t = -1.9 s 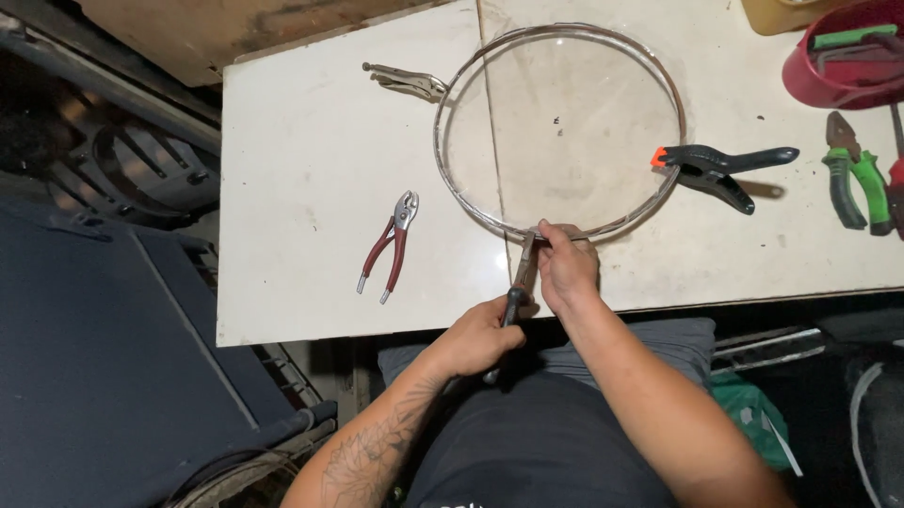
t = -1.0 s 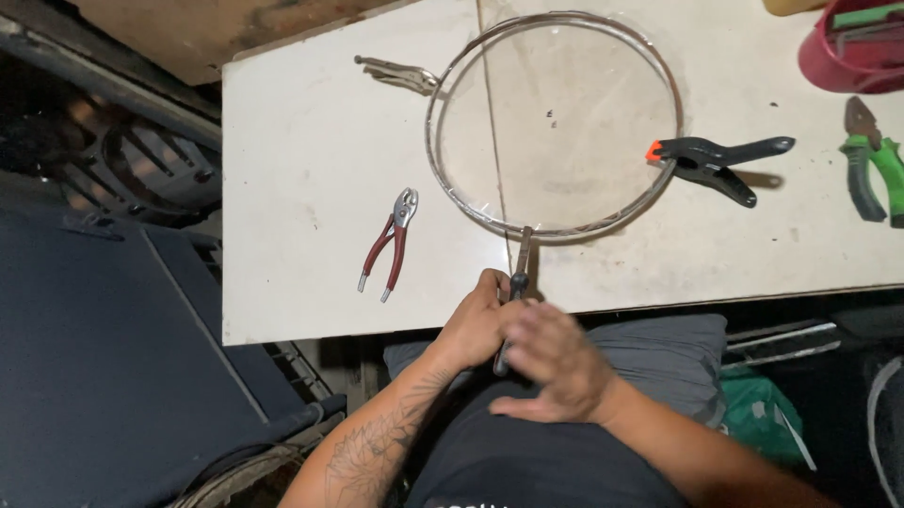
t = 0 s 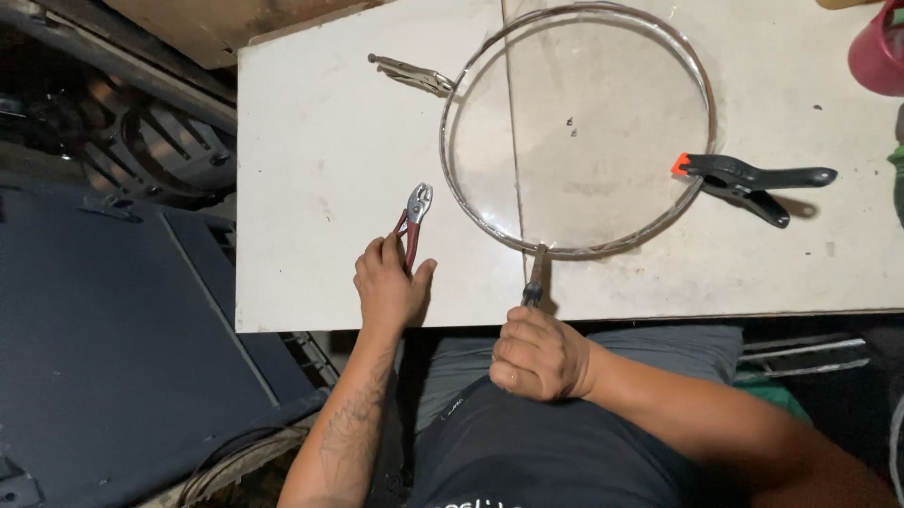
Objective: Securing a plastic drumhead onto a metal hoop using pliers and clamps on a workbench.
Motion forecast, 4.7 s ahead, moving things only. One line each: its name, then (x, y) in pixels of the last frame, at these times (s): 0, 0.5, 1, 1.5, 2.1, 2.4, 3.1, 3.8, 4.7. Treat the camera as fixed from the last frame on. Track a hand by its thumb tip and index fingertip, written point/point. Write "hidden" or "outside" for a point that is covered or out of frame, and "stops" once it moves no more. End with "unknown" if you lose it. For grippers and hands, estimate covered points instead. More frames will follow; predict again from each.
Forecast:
metal hoop with clear plastic drumhead and attached clamps: (578, 130) (572, 136) (565, 126) (565, 124) (585, 127) (593, 127) stops
slip-joint pliers with dark red handles: (411, 227) (439, 260) (451, 264) (452, 250) (456, 240) (458, 239) (467, 249) stops
long-nose pliers with red and black handles: (533, 296) (530, 288) (512, 274) (507, 262) (514, 266) (518, 269) (526, 273) (512, 275) (507, 276)
left hand: (434, 264)/(392, 236) (448, 294)/(435, 302) (437, 313)/(458, 271) (435, 299)/(464, 266) (439, 279)/(453, 252) (439, 273)/(445, 273) (450, 287)/(473, 280) (435, 287)/(433, 288) (437, 284)/(432, 286)
right hand: (494, 374)/(498, 369) (489, 370)/(496, 363) (474, 335)/(480, 350) (465, 332)/(479, 359) (470, 342)/(490, 362) (476, 332)/(497, 361) (485, 340)/(505, 362) (470, 332)/(483, 359) (458, 336)/(470, 356)

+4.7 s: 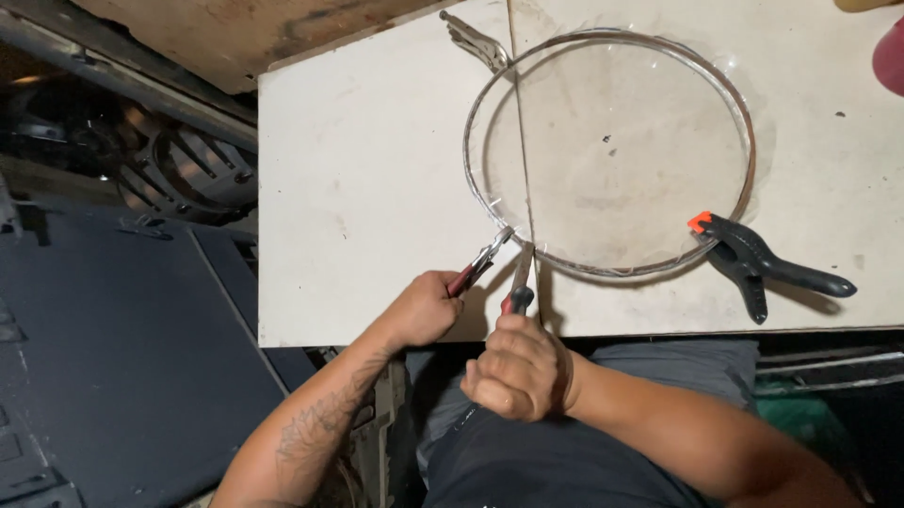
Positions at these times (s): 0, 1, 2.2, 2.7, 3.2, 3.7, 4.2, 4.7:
metal hoop with clear plastic drumhead and attached clamps: (607, 152) (611, 152) (609, 162) (599, 177) (629, 180) (642, 173) stops
slip-joint pliers with dark red handles: (477, 265) (483, 266) (479, 271) (436, 254) (443, 225) (457, 198) stops
long-nose pliers with red and black handles: (518, 301) (519, 296) (521, 303) (522, 314) (578, 348) stops
left hand: (453, 303)/(447, 306) (460, 309)/(485, 299) (462, 306)/(462, 301) (431, 294)/(423, 277) (436, 255)/(427, 254) (428, 230)/(438, 221) (427, 211)/(429, 216) (422, 201)/(429, 206)
right hand: (471, 361)/(483, 382) (476, 358)/(490, 382) (481, 361)/(486, 377) (491, 371)/(502, 389) (561, 419)/(591, 425) (565, 417)/(592, 427) stops

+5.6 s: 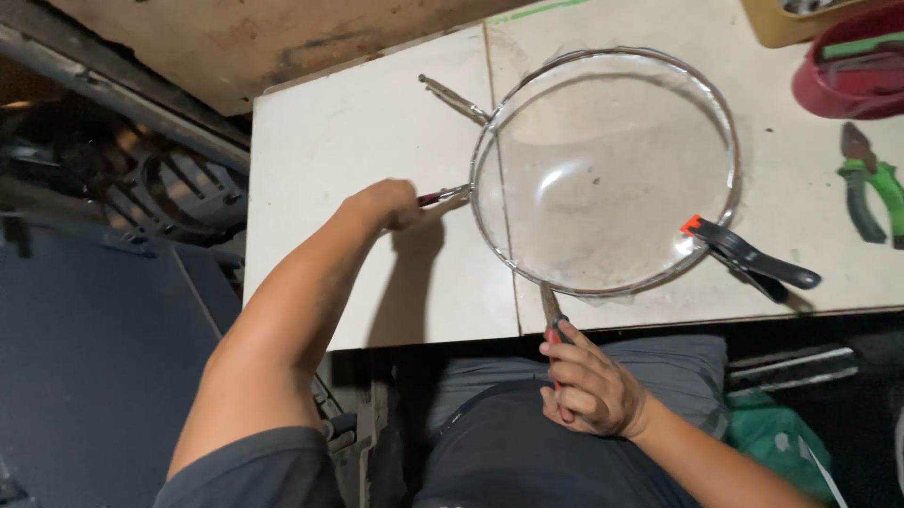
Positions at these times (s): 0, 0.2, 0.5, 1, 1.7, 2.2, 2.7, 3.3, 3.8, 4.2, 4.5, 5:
metal hoop with clear plastic drumhead and attached clamps: (605, 171) (608, 171) (606, 172) (599, 164) (596, 160) (588, 159) (587, 159) (592, 156) (591, 156) stops
slip-joint pliers with dark red handles: (434, 198) (414, 206) (402, 218) stops
long-nose pliers with red and black handles: (557, 329) (554, 324) (546, 323) (521, 322) (481, 333) (505, 334) (533, 326) (546, 320) (549, 314) (548, 316) (554, 309) (553, 309)
left hand: (419, 214)/(405, 220) (402, 224)/(396, 222) (405, 245)/(391, 224) (513, 335)/(521, 354) (486, 372)/(481, 330) (515, 373)/(525, 349) (529, 375)/(540, 354) (556, 366)/(556, 353) (557, 356)/(549, 347) (559, 345)/(540, 330) (555, 324)/(543, 322) (406, 248)/(384, 228)
right hand: (539, 394)/(563, 397) (536, 390)/(550, 389) (518, 390)/(524, 389) (468, 429)/(462, 377) (617, 277)/(615, 272) (582, 261)/(603, 260) (573, 257)/(594, 263) (570, 250)/(589, 257) (572, 256)/(578, 258) (521, 424)/(553, 364) (527, 398)/(516, 378) (517, 366)/(539, 383)

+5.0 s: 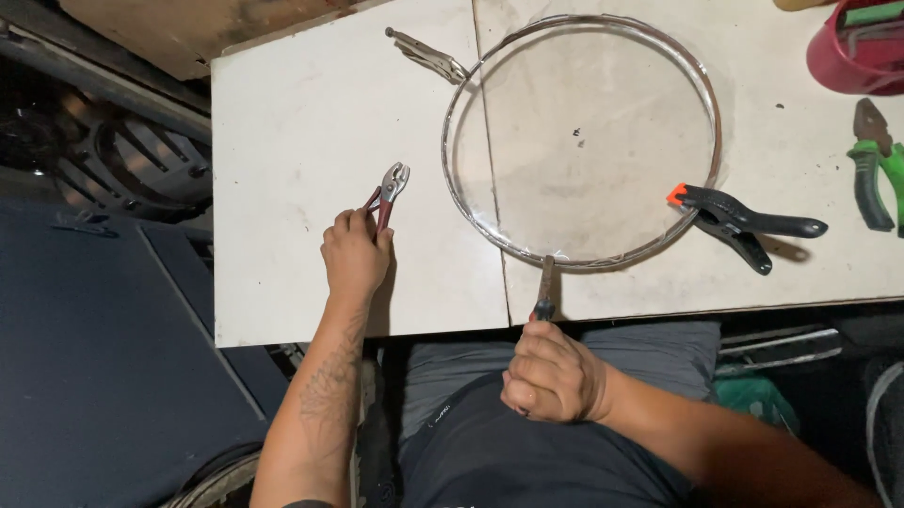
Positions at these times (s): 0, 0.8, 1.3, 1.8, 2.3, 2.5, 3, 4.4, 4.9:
metal hoop with clear plastic drumhead and attached clamps: (581, 141) (561, 139) (555, 145) (555, 142) (556, 144) (557, 146) (560, 149) (565, 139) (566, 139)
slip-joint pliers with dark red handles: (381, 203) (456, 288) (459, 278) (455, 270) (451, 275) (452, 274) (453, 272) (455, 266) (464, 271)
long-nose pliers with red and black handles: (544, 310) (512, 292) (493, 293) (493, 287) (490, 290) (493, 292) (495, 297) (495, 288) (498, 283)
left hand: (387, 233)/(363, 211) (432, 333)/(454, 296) (440, 323)/(469, 293) (431, 317)/(464, 283) (427, 326)/(456, 281) (430, 322)/(460, 281) (444, 302)/(457, 297) (424, 304)/(428, 303) (446, 308)/(468, 296)
right hand: (506, 372)/(528, 389) (466, 357)/(478, 375) (447, 360)/(458, 378) (445, 360)/(465, 382) (442, 364)/(464, 392) (445, 367)/(464, 395) (447, 372)/(475, 400) (448, 349)/(463, 365) (450, 349)/(466, 366)

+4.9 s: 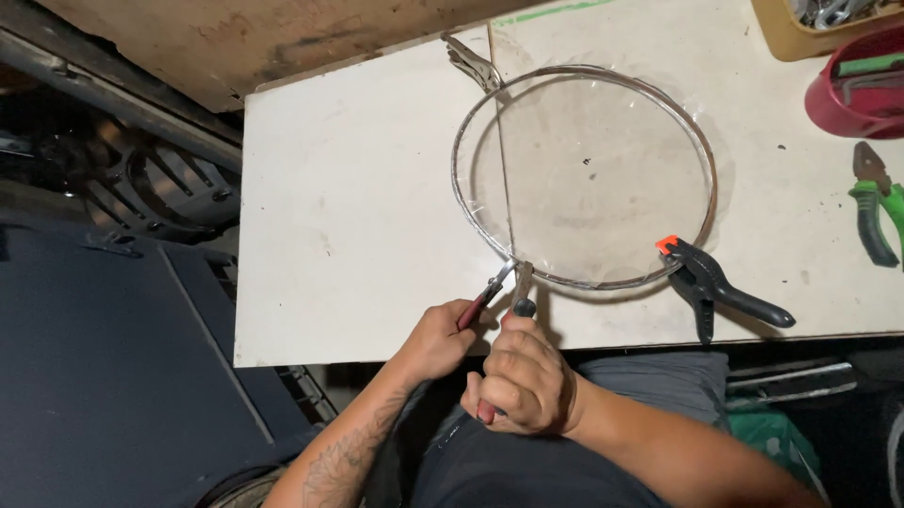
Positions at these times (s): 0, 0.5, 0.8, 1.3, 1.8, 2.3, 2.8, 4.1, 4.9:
metal hoop with clear plastic drumhead and attached clamps: (583, 176) (585, 176) (588, 175) (586, 176) (589, 182) (590, 167) (584, 163) (590, 152) (585, 160)
slip-joint pliers with dark red handles: (483, 298) (484, 298) (485, 297) (476, 289) (422, 268) stops
long-nose pliers with red and black handles: (523, 310) (518, 310) (520, 313) (520, 311) (516, 312) (511, 314) (490, 311) (536, 321) (538, 320)
left hand: (464, 333)/(485, 322) (458, 332)/(458, 331) (465, 335)/(465, 334) (466, 319)/(463, 326) (423, 303)/(409, 284) (508, 324)/(506, 336) (486, 330)/(488, 331) (538, 356)/(553, 341) (545, 342)/(544, 346)
right hand: (476, 373)/(492, 390) (474, 365)/(486, 382) (475, 367)/(487, 382) (482, 361)/(487, 383) (468, 374)/(477, 375) (465, 390)/(465, 367) (576, 286)/(592, 267) (570, 264)/(589, 267) (570, 283)/(577, 287)

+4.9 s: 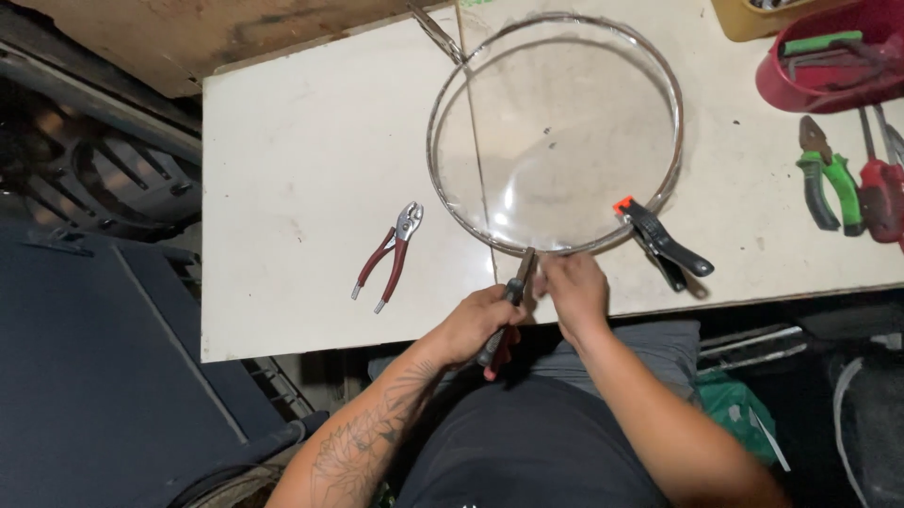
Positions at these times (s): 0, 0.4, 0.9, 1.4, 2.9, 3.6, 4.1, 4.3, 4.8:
metal hoop with clear plastic drumhead and attached clamps: (555, 134) (549, 137) (556, 134) (555, 133) (537, 138) stops
slip-joint pliers with dark red handles: (395, 246) (395, 246) (395, 246) (398, 241) (446, 259) stops
long-nose pliers with red and black handles: (514, 294) (516, 297) (523, 293) (520, 289) (515, 273) (517, 274) (520, 273) (519, 273) (510, 276)
left hand: (521, 314)/(521, 319) (523, 320)/(521, 334) (513, 309)/(501, 310) (406, 269)/(376, 250) (425, 304)/(456, 286) (423, 307)/(456, 289) (423, 305)/(457, 285) (421, 304)/(449, 295) (425, 306)/(424, 305)
right hand: (545, 258)/(551, 262) (479, 396)/(488, 365) (485, 372)/(484, 359) (487, 352)/(488, 353) (490, 342)/(516, 349) (493, 343)/(520, 349) (496, 342)/(523, 346) (496, 343)/(523, 347) (478, 338)/(499, 346)

